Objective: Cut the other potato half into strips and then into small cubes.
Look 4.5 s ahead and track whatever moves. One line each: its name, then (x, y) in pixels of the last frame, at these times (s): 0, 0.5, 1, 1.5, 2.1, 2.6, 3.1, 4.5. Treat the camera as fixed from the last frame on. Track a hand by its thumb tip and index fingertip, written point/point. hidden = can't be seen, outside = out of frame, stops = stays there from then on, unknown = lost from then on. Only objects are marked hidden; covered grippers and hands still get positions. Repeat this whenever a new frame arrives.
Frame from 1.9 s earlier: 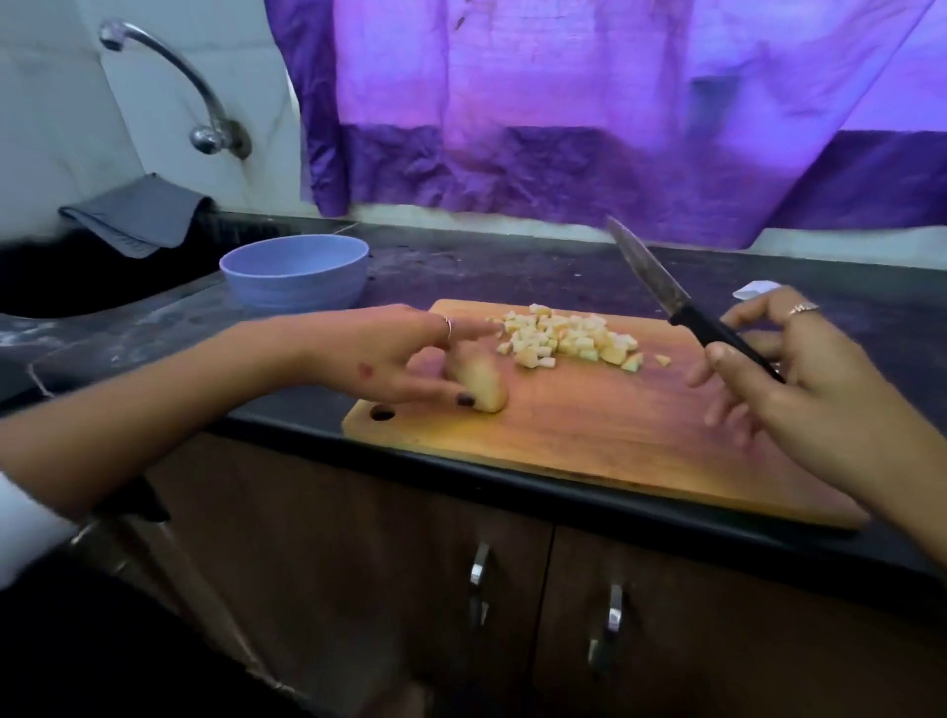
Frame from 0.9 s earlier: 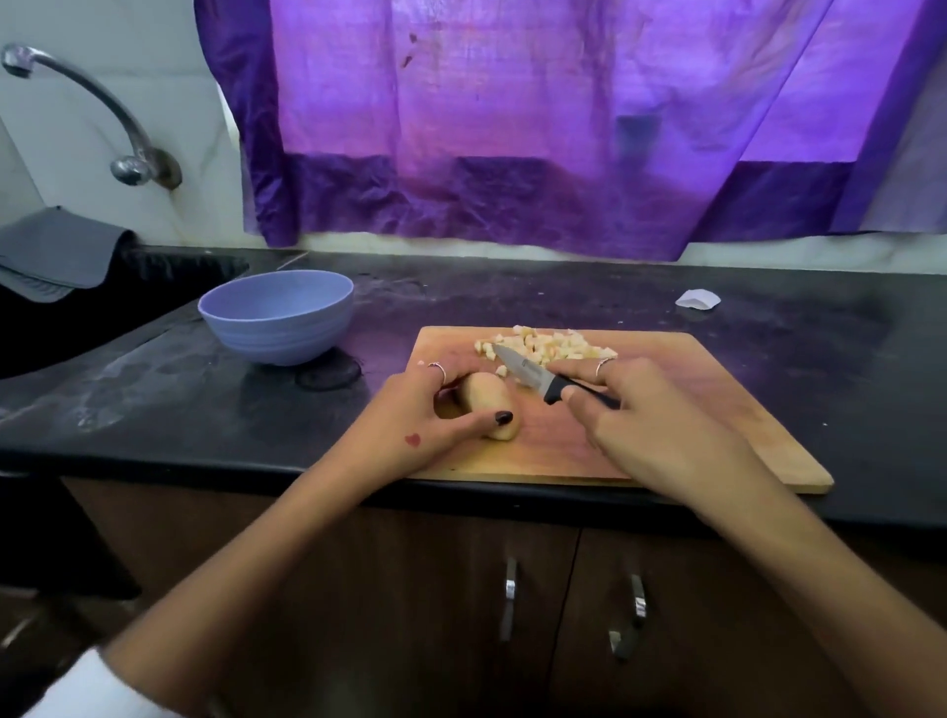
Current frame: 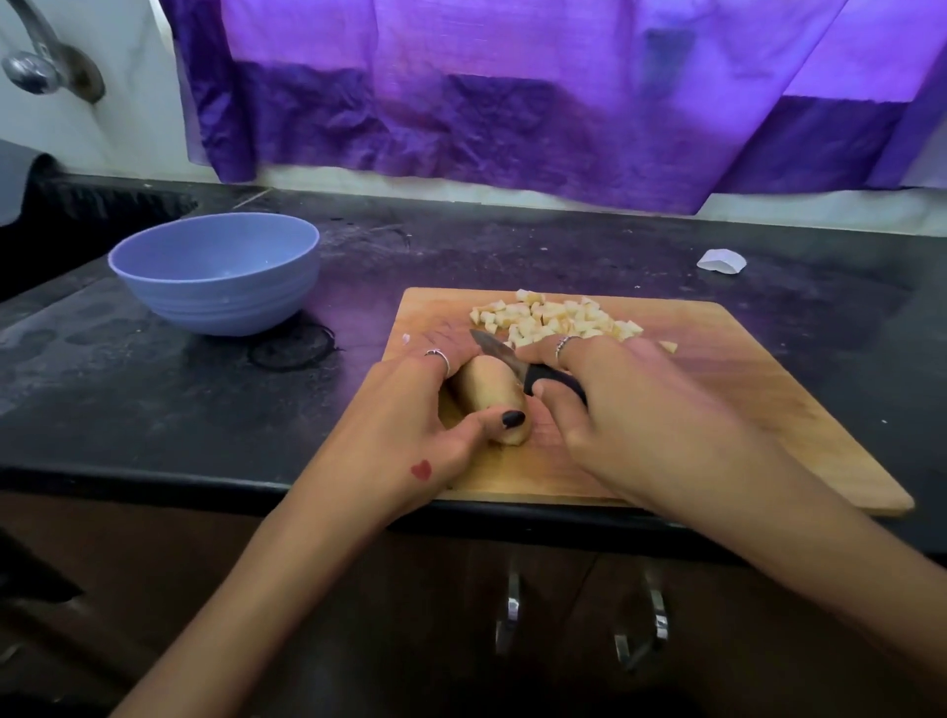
black-handled paring knife: (528, 373) (556, 406) (556, 402) (579, 444) (561, 409) (552, 400) (563, 448) (533, 403)
left hand: (518, 409)/(512, 348) (530, 418)/(529, 360) (534, 413)/(516, 348) (530, 412)/(508, 346) (539, 415)/(508, 338) (529, 415)/(503, 345) (527, 411)/(499, 366) (532, 409)/(496, 337)
right hand: (526, 371)/(508, 349) (550, 412)/(537, 393) (558, 367)/(594, 442) (578, 437)/(599, 489) (571, 399)/(609, 484) (554, 385)/(596, 464) (572, 429)/(596, 499) (558, 374)/(578, 440)

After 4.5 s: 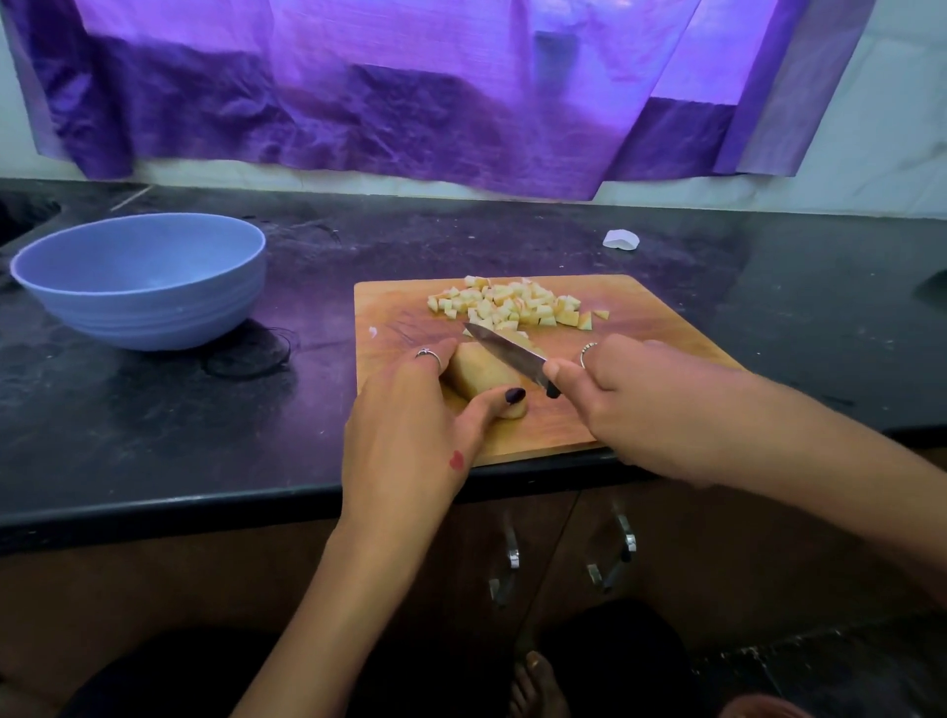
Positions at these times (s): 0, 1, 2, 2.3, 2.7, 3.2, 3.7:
black-handled paring knife: (536, 369) (497, 349) (511, 348) (543, 360) (534, 357) (539, 374) (598, 398)
left hand: (521, 377)/(473, 320) (517, 370)/(472, 344) (524, 371)/(472, 347) (525, 368)/(466, 337) (515, 370)/(463, 343) (514, 373)/(463, 324) (546, 382)/(475, 321)
right hand: (549, 342)/(584, 392) (525, 341)/(531, 370) (513, 348)/(562, 374) (535, 348)/(604, 381) (515, 362)/(547, 393) (533, 384)/(551, 396) (600, 389)/(651, 438)

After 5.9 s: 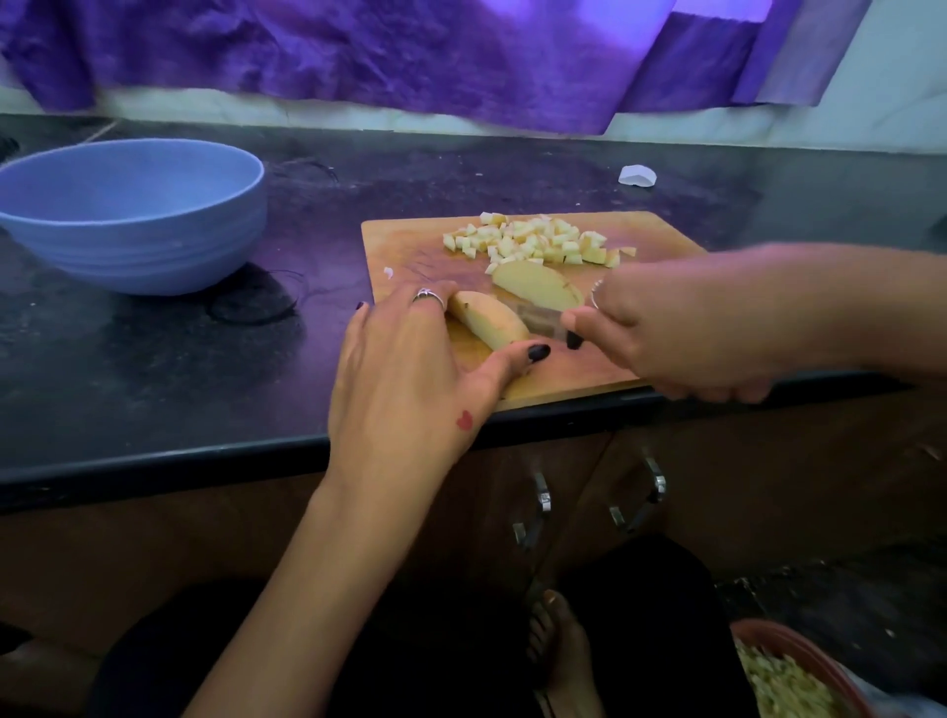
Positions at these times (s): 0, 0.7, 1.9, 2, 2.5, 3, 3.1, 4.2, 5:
black-handled paring knife: (556, 323) (596, 367) (553, 311) (550, 312) (493, 291) (528, 318) (569, 353) (607, 304) (543, 307)
left hand: (550, 341)/(465, 281) (545, 341)/(461, 282) (543, 337)/(468, 276) (540, 340)/(465, 272) (532, 339)/(469, 278) (527, 337)/(471, 291) (527, 337)/(465, 287) (544, 338)/(465, 280) (536, 337)/(476, 285)
right hand: (557, 307)/(601, 352) (595, 369)/(657, 417) (555, 300)/(598, 359) (552, 306)/(585, 364) (553, 304)/(512, 293) (556, 312)/(579, 340) (564, 347)/(612, 393) (619, 294)/(602, 318) (550, 305)/(506, 260)

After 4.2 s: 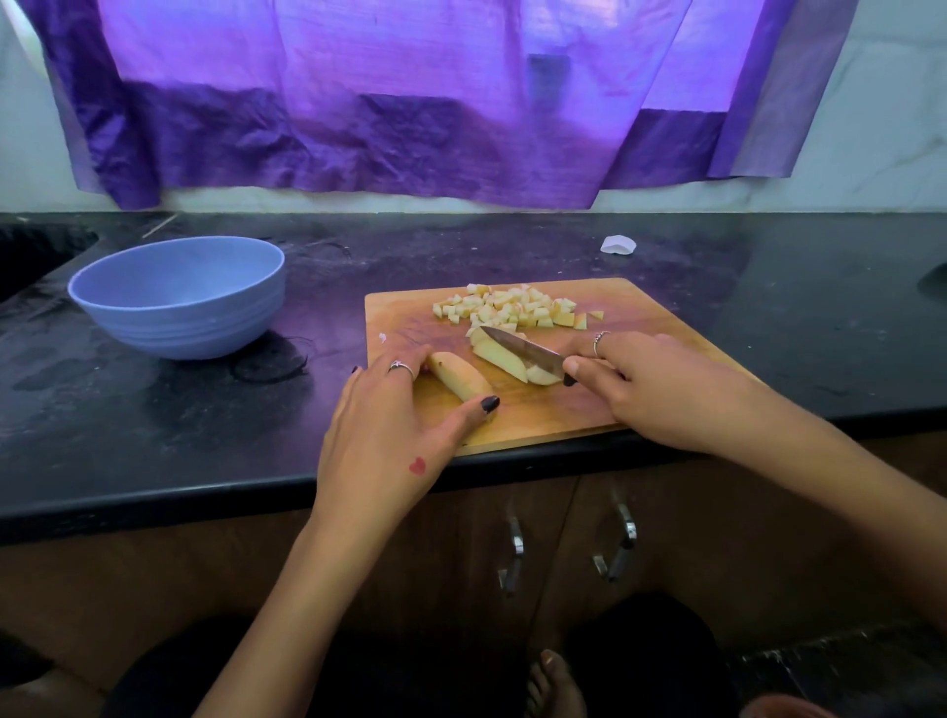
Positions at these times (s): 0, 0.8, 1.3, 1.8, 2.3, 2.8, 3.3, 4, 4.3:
black-handled paring knife: (556, 364) (496, 368) (490, 369) (469, 349) (478, 353) (493, 353) (487, 362) (510, 380) (520, 374)
left hand: (500, 394)/(442, 344) (491, 393)/(449, 349) (491, 394)/(440, 345) (492, 388)/(436, 339) (495, 386)/(438, 339) (499, 387)/(447, 339) (501, 388)/(458, 357) stops
right hand: (564, 356)/(555, 376) (500, 366)/(465, 330) (494, 359)/(460, 342) (466, 319)/(446, 333) (470, 331)/(451, 340) (488, 332)/(462, 336) (487, 349)/(462, 349) (505, 377)/(480, 373) (519, 362)/(498, 371)

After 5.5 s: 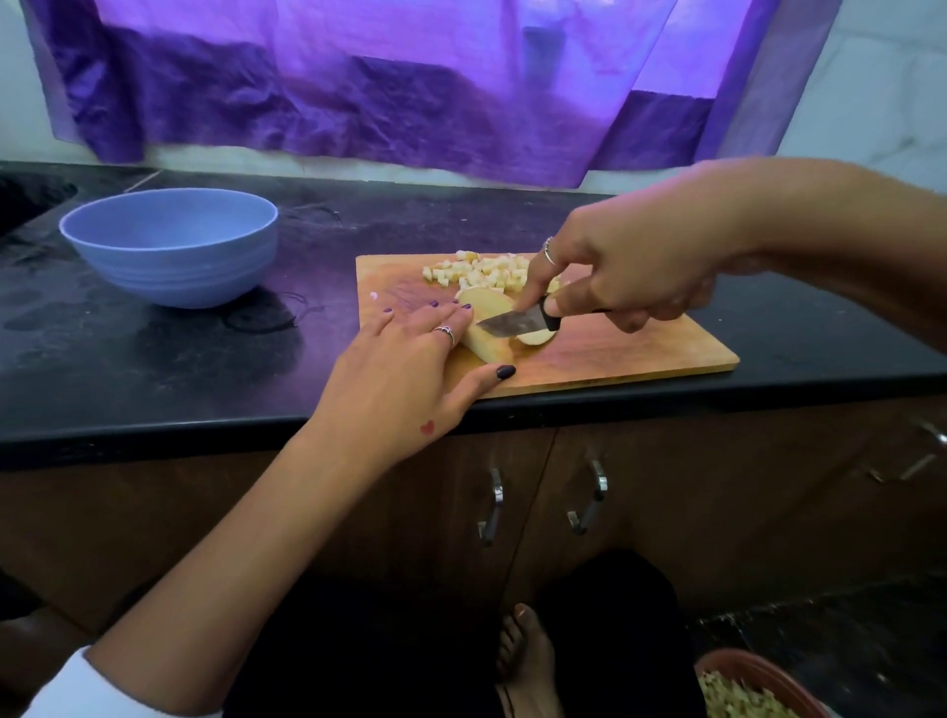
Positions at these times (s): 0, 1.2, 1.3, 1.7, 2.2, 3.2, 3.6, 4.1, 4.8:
black-handled paring knife: (543, 315) (562, 356) (546, 363) (566, 381) (552, 383) (599, 325) (626, 318) (538, 325) (514, 318)
bunch of potato slices: (494, 303) (494, 303) (494, 303) (494, 303) (494, 303) (581, 296) stops
left hand: (510, 365)/(472, 301) (521, 384)/(467, 309) (522, 387)/(466, 312) (516, 379)/(474, 303) (516, 381)/(481, 297) (527, 345)/(486, 296) (534, 349)/(475, 281) (526, 351)/(480, 308) (524, 352)/(470, 312)
right hand: (536, 294)/(512, 305) (562, 344)/(538, 345) (544, 352)/(524, 350) (567, 378)/(537, 369) (583, 394)/(541, 361) (611, 313)/(580, 289) (632, 317)/(594, 303) (550, 328)/(540, 332) (515, 300)/(486, 298)

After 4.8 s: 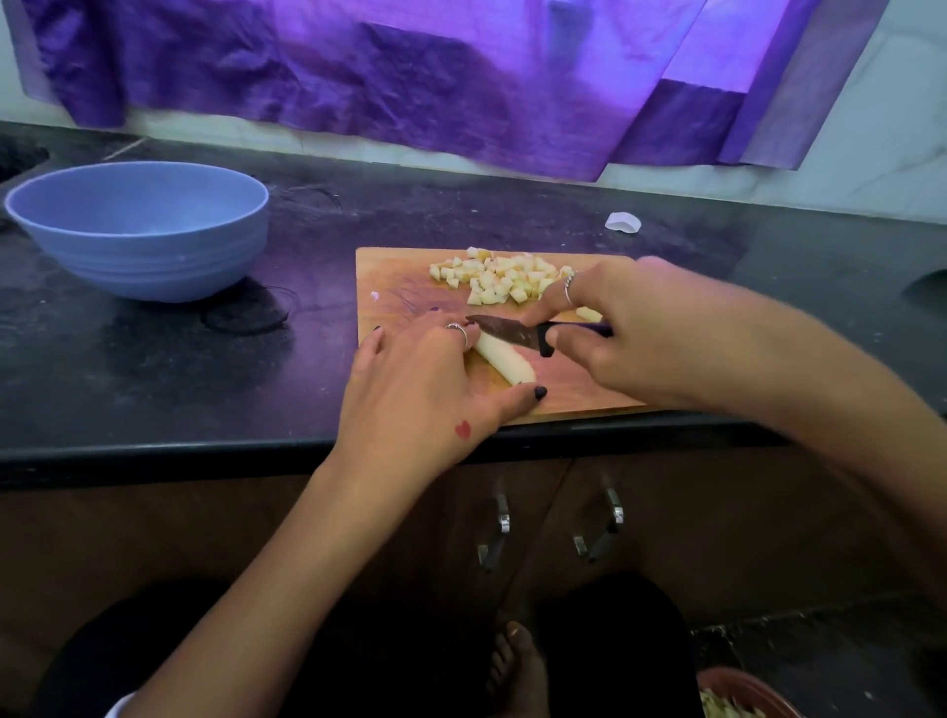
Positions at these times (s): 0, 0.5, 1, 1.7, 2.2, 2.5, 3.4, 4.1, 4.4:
black-handled paring knife: (539, 338) (610, 381) (610, 404) (595, 419) (585, 425) (566, 408) (613, 390) (564, 359) (532, 345)
left hand: (546, 376)/(484, 322) (545, 376)/(481, 319) (545, 388)/(485, 357) (531, 388)/(480, 344) (527, 384)/(475, 350) (532, 388)/(473, 364) (553, 381)/(480, 299) (552, 369)/(477, 274) (550, 365)/(475, 274)
right hand: (542, 318)/(506, 312) (613, 370)/(570, 360) (623, 392)/(583, 378) (608, 414)/(651, 458) (597, 419)/(640, 464) (574, 413)/(604, 442) (613, 391)/(624, 406) (564, 350)/(587, 389) (528, 337)/(568, 371)

